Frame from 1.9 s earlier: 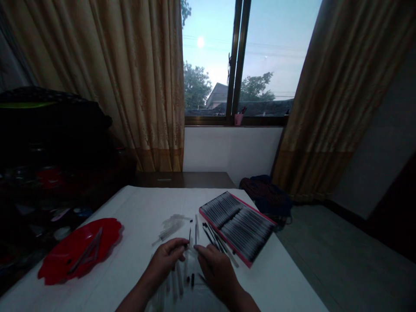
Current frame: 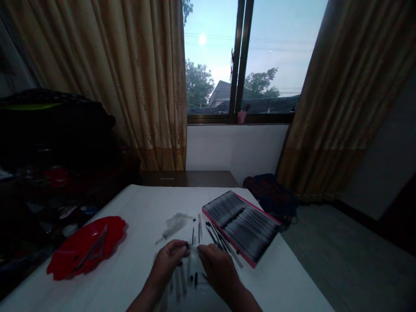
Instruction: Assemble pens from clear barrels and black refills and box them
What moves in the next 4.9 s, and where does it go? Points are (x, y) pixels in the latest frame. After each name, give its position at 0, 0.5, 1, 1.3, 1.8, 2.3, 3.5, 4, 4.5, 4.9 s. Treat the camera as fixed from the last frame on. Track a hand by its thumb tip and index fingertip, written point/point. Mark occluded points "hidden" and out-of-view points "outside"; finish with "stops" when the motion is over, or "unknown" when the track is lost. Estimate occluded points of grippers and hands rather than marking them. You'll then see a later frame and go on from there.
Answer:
clear pen barrel: (195, 249) (198, 250) (199, 250) (199, 251) (197, 250) (197, 249) (214, 232) (189, 255) (178, 262) (172, 266)
left hand: (188, 246)/(186, 245) (190, 244)/(189, 245) (190, 242)/(189, 244) (189, 243)/(188, 244) (188, 242)/(187, 244) (185, 242)/(184, 244) (153, 258)/(153, 259) (155, 259)/(157, 259) (161, 265)/(166, 261) (163, 268)/(168, 265)
right hand: (201, 253)/(196, 254) (204, 254)/(201, 257) (205, 255)/(202, 249) (204, 256)/(201, 246) (204, 255)/(203, 254) (206, 251)/(206, 258) (214, 235)/(210, 233) (193, 259)/(189, 258) (182, 264)/(178, 267) (177, 268)/(173, 273)

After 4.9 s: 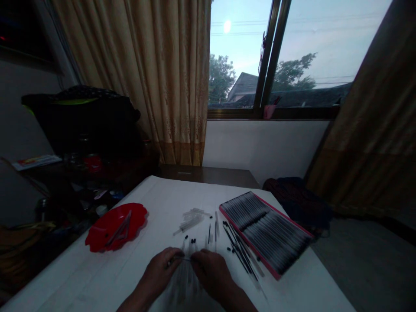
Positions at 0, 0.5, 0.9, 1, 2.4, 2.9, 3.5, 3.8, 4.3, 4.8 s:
clear pen barrel: (190, 258) (200, 258) (236, 259) (240, 261) hidden hidden hidden hidden hidden hidden
bunch of black refills: (240, 249) (240, 249) (240, 249) (240, 249) (240, 249) (232, 234) (212, 233) (217, 242) (214, 241) (214, 241)
left hand: (181, 259)/(185, 257) (193, 258)/(198, 258) (230, 257)/(235, 263) (233, 261)/(238, 268) (166, 232)/(168, 230) (165, 232)/(169, 232) (166, 233)/(169, 232) (166, 233)/(169, 230) (169, 238)/(171, 231) (171, 242)/(172, 235)
right hand: (195, 261)/(190, 265) (206, 261)/(202, 264) (241, 265)/(238, 269) (245, 268)/(241, 270) (270, 236)/(267, 234) (248, 259)/(242, 249) (229, 252)/(223, 242) (240, 249)/(235, 245) stops

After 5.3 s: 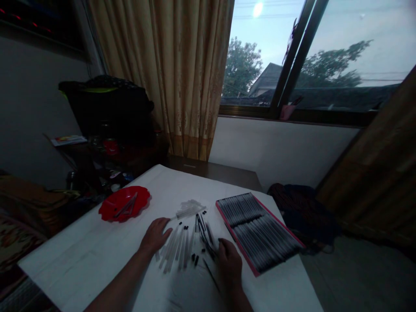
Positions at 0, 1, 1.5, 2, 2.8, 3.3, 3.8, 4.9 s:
left hand: (170, 228)/(170, 220) (173, 234)/(172, 220) (172, 232)/(172, 219) (170, 228)/(171, 219) (163, 226)/(166, 223) (162, 227)/(164, 223) (166, 236)/(169, 230) (172, 220)/(175, 217)

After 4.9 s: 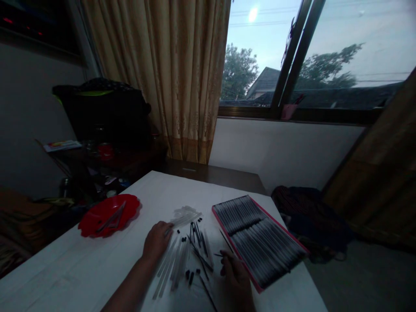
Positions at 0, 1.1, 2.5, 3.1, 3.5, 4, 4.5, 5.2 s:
clear pen barrel: hidden hidden (189, 261) (190, 261) (194, 256) (185, 253) (185, 255) (197, 257)
black pen refill: (223, 256) (223, 259) (230, 252) (214, 252) (203, 248) hidden hidden hidden
left hand: (170, 231)/(173, 226) (185, 224)/(186, 224) (173, 269)/(179, 262) (177, 270)/(183, 263) (189, 265)/(192, 258) (181, 263)/(184, 253) (182, 262)/(184, 255) (188, 266)/(193, 258)
right hand: (225, 259)/(221, 253) (224, 257)/(220, 257) (227, 251)/(221, 252) (220, 247)/(214, 250) (206, 246)/(206, 228) (218, 254)/(211, 248) (207, 227)/(203, 228) (212, 253)/(210, 251)

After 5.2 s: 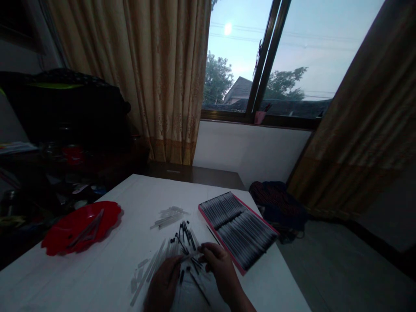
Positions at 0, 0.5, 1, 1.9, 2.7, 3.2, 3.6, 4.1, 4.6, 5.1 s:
clear pen barrel: (188, 256) (190, 257) (191, 257) (191, 257) (191, 258) (192, 259) (192, 261) (193, 261) stops
right hand: (203, 248)/(201, 247) (203, 254)/(199, 251) (205, 256)/(200, 253) (210, 250)/(204, 246) (205, 253)/(199, 253) (204, 252)/(201, 258) (202, 251)/(204, 263) (206, 255)/(202, 259) (207, 255)/(202, 256) (207, 254)/(209, 268)

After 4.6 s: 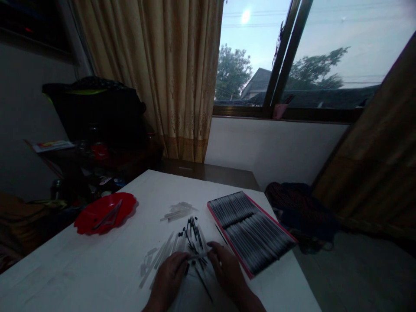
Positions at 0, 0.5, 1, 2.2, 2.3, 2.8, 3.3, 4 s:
clear pen barrel: (198, 256) (200, 258) (201, 258) (205, 247) (205, 247) (198, 250) (198, 253) (193, 260)
left hand: (187, 261)/(191, 257) (189, 263)/(191, 258) (188, 263)/(191, 258) (151, 250)/(154, 248) (151, 249)/(153, 248) (175, 252)/(180, 247) (178, 254)/(183, 250) (177, 255)/(179, 259)
right hand: (211, 252)/(207, 252) (212, 252)/(213, 265) (214, 256)/(212, 264) (222, 250)/(218, 248) (222, 251)/(218, 248) (220, 253)/(215, 250) (217, 255)/(212, 252) (209, 264)/(203, 263)

